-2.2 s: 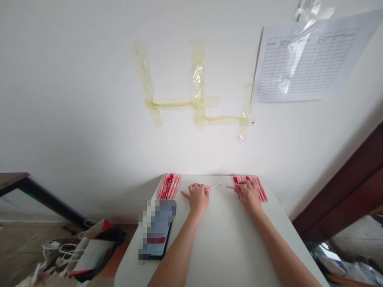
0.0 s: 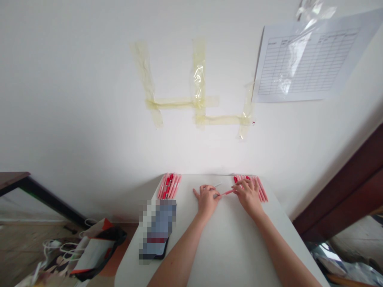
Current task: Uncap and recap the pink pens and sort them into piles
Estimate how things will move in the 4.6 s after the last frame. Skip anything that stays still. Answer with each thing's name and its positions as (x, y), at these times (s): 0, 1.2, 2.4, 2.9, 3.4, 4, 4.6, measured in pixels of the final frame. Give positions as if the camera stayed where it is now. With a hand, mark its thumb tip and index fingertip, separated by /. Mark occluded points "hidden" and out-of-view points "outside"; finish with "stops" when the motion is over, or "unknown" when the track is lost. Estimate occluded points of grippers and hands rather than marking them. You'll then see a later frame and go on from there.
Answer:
long pink pen cap: (228, 192) (234, 183) (232, 195) stops
right hand: (237, 190)/(233, 188) (241, 188)/(234, 183) (236, 193)/(229, 194) (230, 193)/(228, 191) (234, 189)/(233, 188) (234, 190)/(231, 192) (229, 189)/(226, 190)

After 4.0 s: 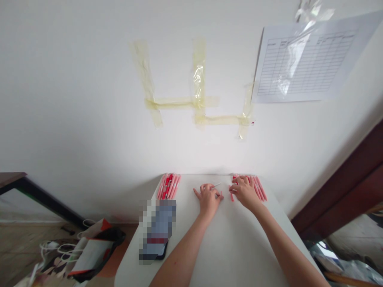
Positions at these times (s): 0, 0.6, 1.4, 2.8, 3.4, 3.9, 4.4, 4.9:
pink pen barrel: (208, 189) (208, 189) (207, 189) (202, 187) (200, 186) (200, 186) (210, 189) (216, 189)
white pen refill: (215, 186) (215, 186) (217, 185) (227, 188) (217, 194) stops
left hand: (222, 198)/(220, 198) (222, 197)/(221, 196) (212, 191)/(211, 186) (206, 187)/(205, 187) (204, 186)/(204, 186) (204, 186)/(204, 186) (214, 191)/(213, 189) (212, 190)/(213, 187)
right hand: (233, 190)/(231, 192) (228, 189)/(226, 190) (233, 186)/(231, 185) (234, 184)/(230, 183) (219, 187)/(216, 190) (220, 187)/(215, 189) (221, 190)/(219, 187) (224, 190)/(222, 190)

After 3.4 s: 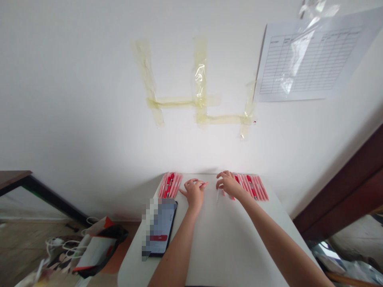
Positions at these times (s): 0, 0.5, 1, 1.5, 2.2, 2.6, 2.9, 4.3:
pink pen barrel: (202, 185) (202, 185) (212, 188) (217, 188) (218, 188) (209, 184) (208, 187) (210, 189)
left hand: (205, 185)/(205, 185) (206, 185)/(206, 185) (215, 190)/(215, 188) (214, 189)/(214, 186) (214, 187)/(214, 186) (210, 185)/(209, 185) (207, 187)/(206, 189) (210, 187)/(207, 195)
right hand: (220, 186)/(217, 189) (221, 186)/(216, 188) (222, 189)/(220, 186) (225, 189)/(223, 189) (225, 190)/(224, 189) (230, 187)/(228, 186) (229, 188)/(229, 190) (215, 192)/(216, 193)

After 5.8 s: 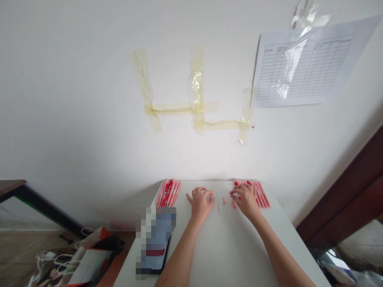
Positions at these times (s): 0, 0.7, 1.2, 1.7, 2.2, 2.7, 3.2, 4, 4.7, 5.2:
white pen refill: (219, 203) (219, 203) (219, 202) (219, 203) (219, 204) (227, 194) (235, 185) (236, 187) (229, 190) (224, 193)
right hand: (232, 194)/(231, 195) (225, 195)/(225, 197) (218, 194)/(221, 193) (219, 194)/(221, 191) (220, 192)/(221, 192) (226, 185)/(227, 188) (235, 185)/(232, 182) (236, 187)/(239, 185) (235, 187)/(238, 186) (230, 194)/(231, 193)

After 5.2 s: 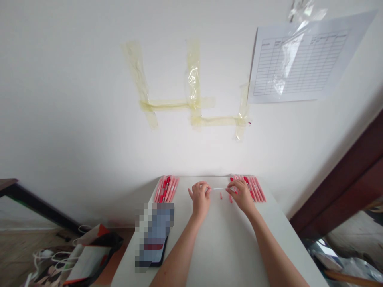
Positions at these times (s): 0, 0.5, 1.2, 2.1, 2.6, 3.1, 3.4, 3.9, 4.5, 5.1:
pink pen barrel: hidden hidden (208, 192) (208, 189) (213, 190) (216, 192) (215, 191) (209, 189) stops
white pen refill: (221, 188) (220, 189) (226, 185) (228, 186) (224, 188) (224, 189) (223, 188) (215, 183) (214, 186) (214, 186)
left hand: (209, 190)/(211, 189) (210, 190)/(210, 188) (210, 196)/(207, 194) (207, 193)/(208, 189) (210, 193)/(212, 190) (215, 194)/(215, 193) (213, 193)/(214, 192) (207, 192)/(208, 192) (208, 194)/(206, 194) (217, 197)/(215, 194)

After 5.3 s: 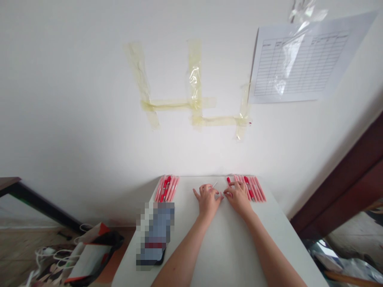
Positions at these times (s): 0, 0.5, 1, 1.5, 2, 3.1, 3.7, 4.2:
left hand: (221, 198)/(219, 195) (221, 196)/(220, 197) (217, 195)/(217, 193) (216, 196)/(217, 194) (217, 196)/(218, 195) (218, 196)/(219, 195) (216, 194)/(216, 193) (215, 193)/(215, 193)

